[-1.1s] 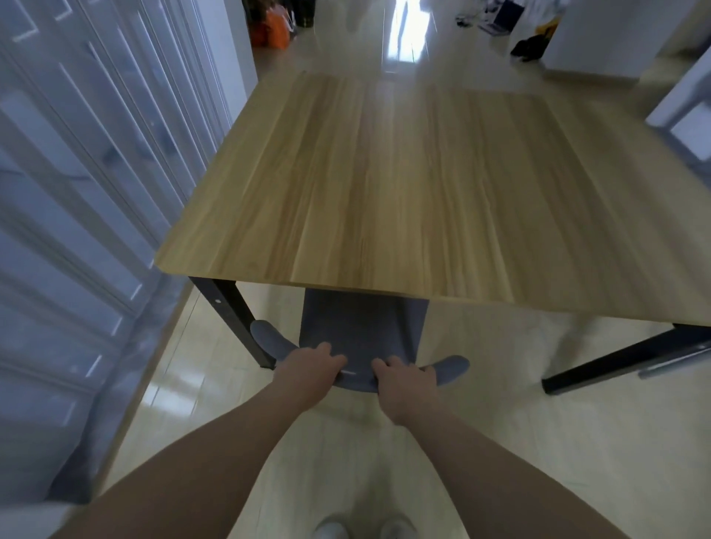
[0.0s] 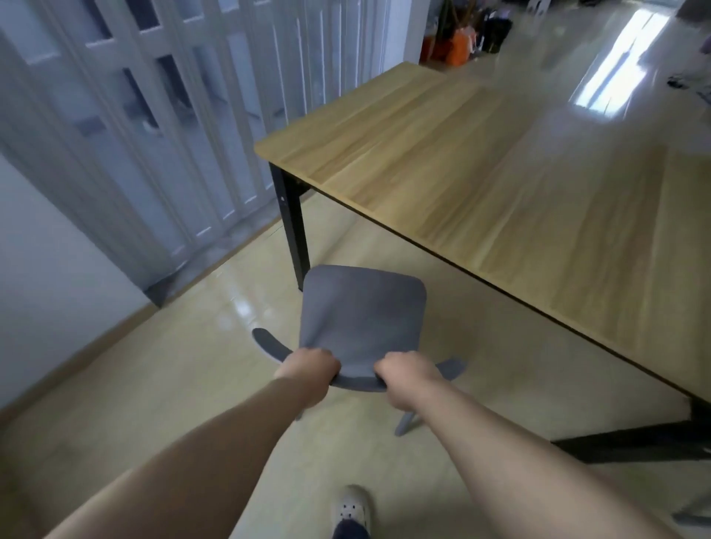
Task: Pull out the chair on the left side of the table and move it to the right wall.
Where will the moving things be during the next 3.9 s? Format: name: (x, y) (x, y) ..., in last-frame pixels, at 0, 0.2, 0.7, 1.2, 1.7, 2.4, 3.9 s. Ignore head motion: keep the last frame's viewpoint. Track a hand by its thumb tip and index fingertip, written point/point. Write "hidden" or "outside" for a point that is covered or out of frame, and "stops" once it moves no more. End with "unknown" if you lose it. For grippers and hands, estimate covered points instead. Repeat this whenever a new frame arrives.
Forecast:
gray plastic chair: (361, 333) (362, 374) (398, 514) outside outside outside outside
left hand: (316, 367)/(322, 373) (317, 423)/(328, 426) outside outside outside outside outside
right hand: (394, 377)/(385, 375) (409, 426)/(395, 420) outside outside outside outside outside

